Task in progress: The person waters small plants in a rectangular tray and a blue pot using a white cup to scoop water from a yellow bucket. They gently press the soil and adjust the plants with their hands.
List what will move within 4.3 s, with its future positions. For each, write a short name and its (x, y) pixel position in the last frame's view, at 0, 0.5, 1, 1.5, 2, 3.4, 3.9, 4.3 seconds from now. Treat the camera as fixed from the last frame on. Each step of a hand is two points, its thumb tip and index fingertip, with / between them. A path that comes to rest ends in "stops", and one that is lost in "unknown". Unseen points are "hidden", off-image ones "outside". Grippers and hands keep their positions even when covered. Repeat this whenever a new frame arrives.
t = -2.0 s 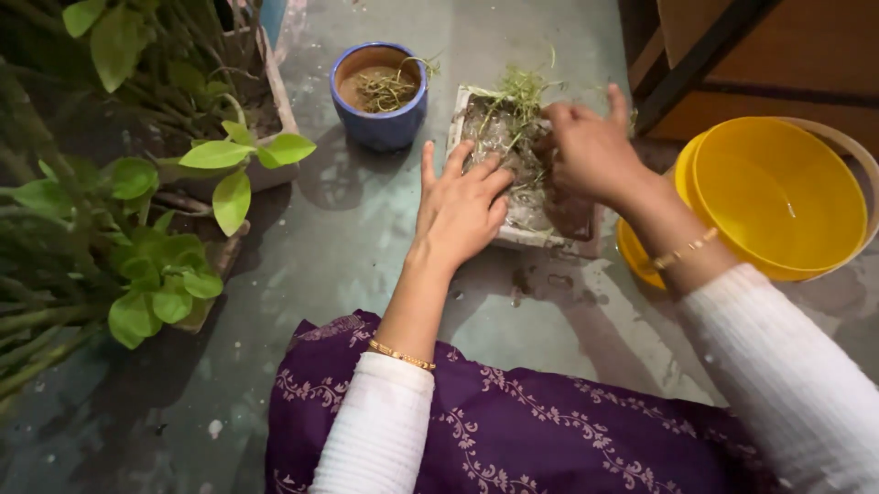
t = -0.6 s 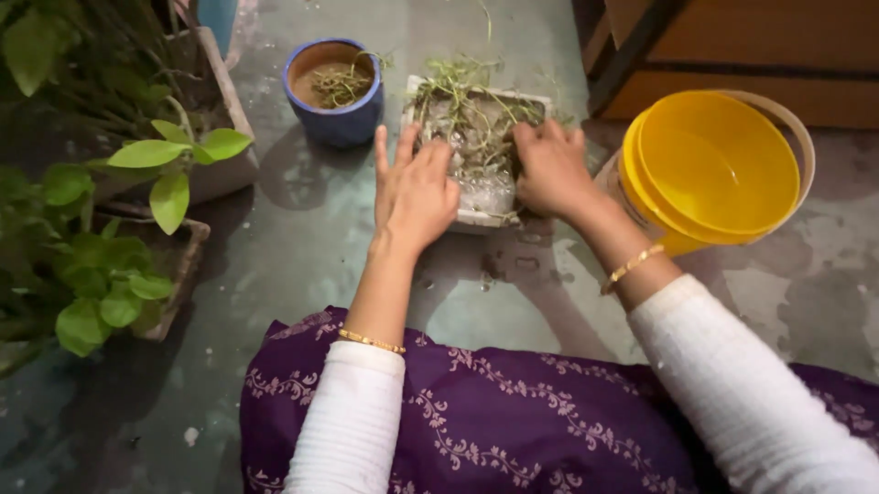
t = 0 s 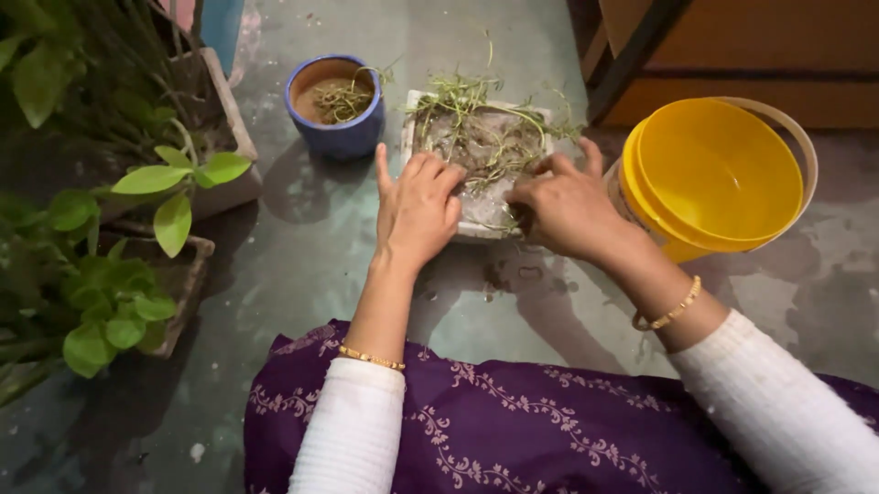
left hand: (452, 196)/(459, 178) (454, 197)/(464, 179) (454, 199)/(464, 176) (459, 195)/(472, 167) (482, 199)/(471, 162) (456, 200)/(457, 185) stops
right hand: (535, 221)/(511, 198) (527, 213)/(501, 191) (517, 206)/(490, 168) (510, 186)/(491, 168) (492, 186)/(487, 160) (515, 192)/(519, 167) (515, 184)/(507, 156) (524, 184)/(506, 150)

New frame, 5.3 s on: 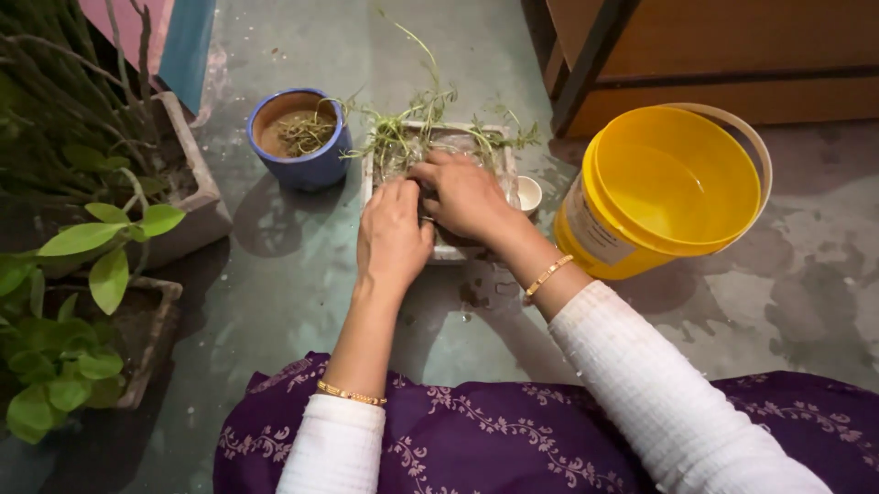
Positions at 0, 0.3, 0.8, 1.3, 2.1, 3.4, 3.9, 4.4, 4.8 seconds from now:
rectangular grey planter tray: (438, 191) (438, 191) (438, 191) (438, 191) (438, 191) (438, 191) (438, 191) (437, 187) (433, 170)
large bunch of straggly green sprigs: (423, 137) (423, 137) (441, 130) (423, 150) (418, 147) (446, 170) (443, 181) (436, 166) (434, 147)
left hand: (427, 223)/(415, 191) (419, 219)/(411, 183) (433, 146)/(416, 112) (416, 186)/(391, 142) (438, 196)/(384, 133) (418, 205)/(430, 185) (406, 207)/(423, 157) (402, 196)/(401, 170) (409, 179)/(405, 155)
right hand: (429, 203)/(414, 175) (460, 179)/(438, 155) (464, 157)/(464, 120) (466, 169)/(465, 131) (457, 177)/(432, 133) (456, 202)/(450, 178) (471, 196)/(469, 180) (464, 249)/(434, 221) (464, 223)/(435, 203)

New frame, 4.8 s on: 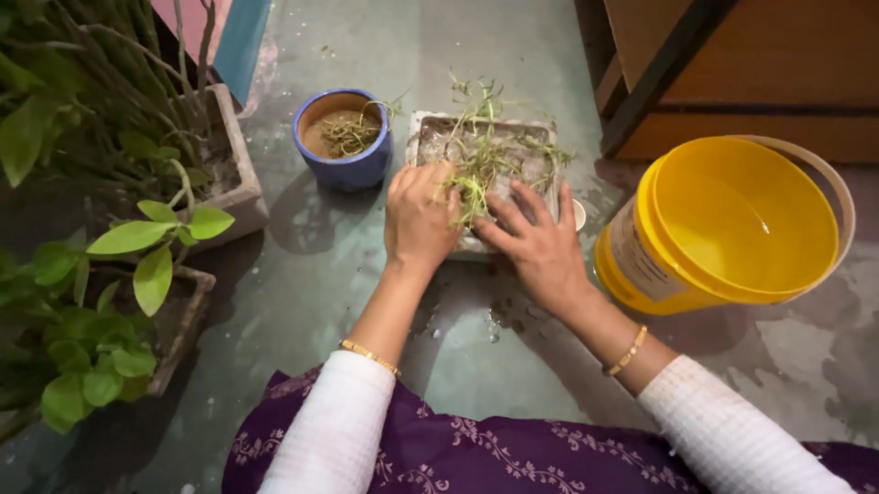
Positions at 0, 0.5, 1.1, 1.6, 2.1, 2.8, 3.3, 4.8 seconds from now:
rectangular grey planter tray: (481, 185) (485, 138) (485, 87) (477, 82) (438, 139) stops
round blue pot: (343, 137) (343, 137) (343, 137) (344, 128) (400, 228) (447, 257) (448, 259) (460, 256)
large bunch of straggly green sprigs: (481, 159) (484, 113) (476, 61) (434, 95) stops
left hand: (454, 192)/(453, 168) (460, 147)/(458, 117) (449, 79)/(449, 59) (366, 142)/(364, 140) (434, 267)/(441, 251) (405, 237)/(403, 224) (412, 237)/(409, 228) (410, 242)/(416, 218)
right hand: (506, 242)/(479, 219) (504, 207)/(484, 170) (497, 155)/(479, 113) (494, 174)/(485, 115) (480, 263)/(473, 240) (443, 245)/(428, 234) (444, 250)/(431, 244) (460, 294)/(430, 276)

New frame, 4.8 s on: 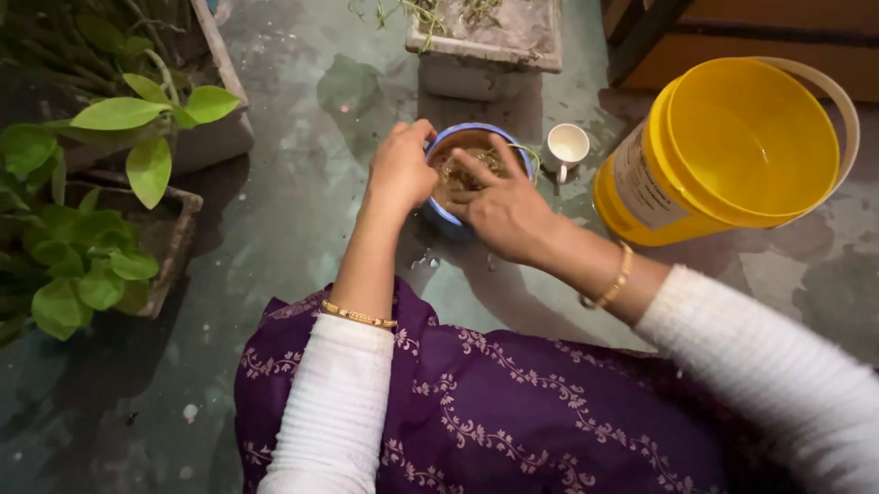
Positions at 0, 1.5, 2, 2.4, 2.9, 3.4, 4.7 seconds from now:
small tangle of green sprigs: (478, 167) hidden (495, 178) (505, 192) (486, 182) (481, 187) (469, 196)
left hand: (423, 166)/(429, 139) (424, 162)/(438, 134) (500, 204)/(484, 154) (495, 206)/(502, 174) (469, 168)/(471, 162) (460, 161)/(470, 147) (461, 191)/(472, 177)
right hand: (477, 217)/(445, 199) (466, 179)/(439, 170) (545, 168)/(520, 152) (556, 166)/(537, 154) (516, 212)/(517, 215) (511, 224)/(492, 224) (507, 182)/(500, 179)

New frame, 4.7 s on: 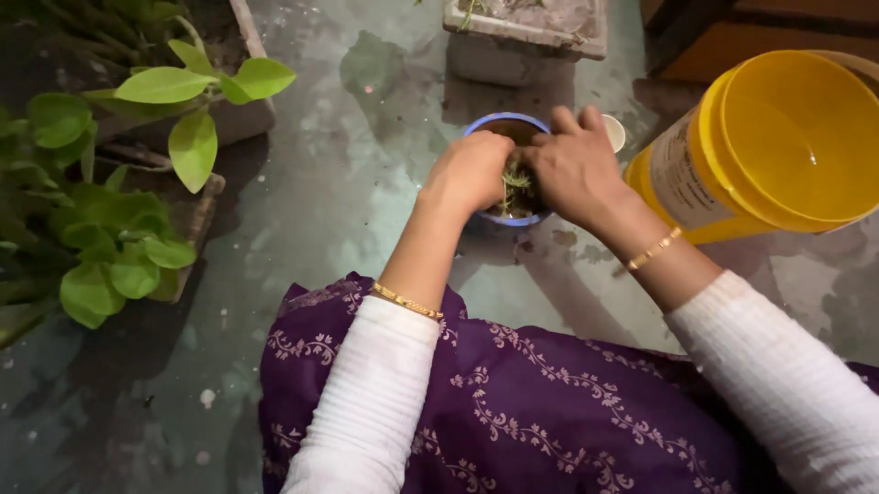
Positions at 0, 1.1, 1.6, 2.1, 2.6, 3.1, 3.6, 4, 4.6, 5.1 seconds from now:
small tangle of green sprigs: (515, 178) (496, 162) (533, 168) stops
left hand: (489, 176)/(502, 162) (472, 157)/(483, 148) (465, 139)/(477, 134) (469, 146)/(481, 142) (471, 164)/(482, 160) (465, 154)/(473, 131) (459, 158)/(470, 132) (449, 169)/(469, 140) (457, 178)/(463, 151) (455, 176)/(459, 148)
right hand: (538, 169)/(530, 166) (504, 201)/(477, 190) (518, 218)/(485, 203) (529, 225)/(494, 205) (488, 236)/(484, 196) (480, 219)/(477, 184) (476, 185)/(470, 173) (481, 166)/(473, 165) (471, 229)/(474, 158) (472, 230)/(480, 150)

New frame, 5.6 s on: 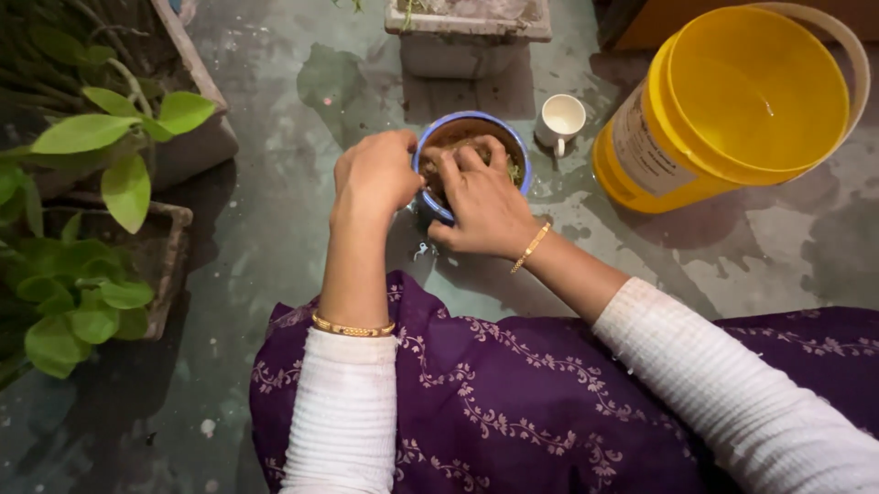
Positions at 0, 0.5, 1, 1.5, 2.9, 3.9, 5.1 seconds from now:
left hand: (415, 177)/(416, 150) (417, 177)/(413, 147) (407, 163)/(412, 145) (409, 164)/(414, 144) (450, 154)/(462, 125) (446, 158)/(459, 135) (460, 156)/(458, 109)
right hand: (435, 227)/(435, 153) (457, 188)/(457, 135) (452, 187)/(447, 156) (497, 166)/(494, 147) (519, 173)/(528, 142) (505, 204)/(503, 155) (539, 164)/(526, 122)

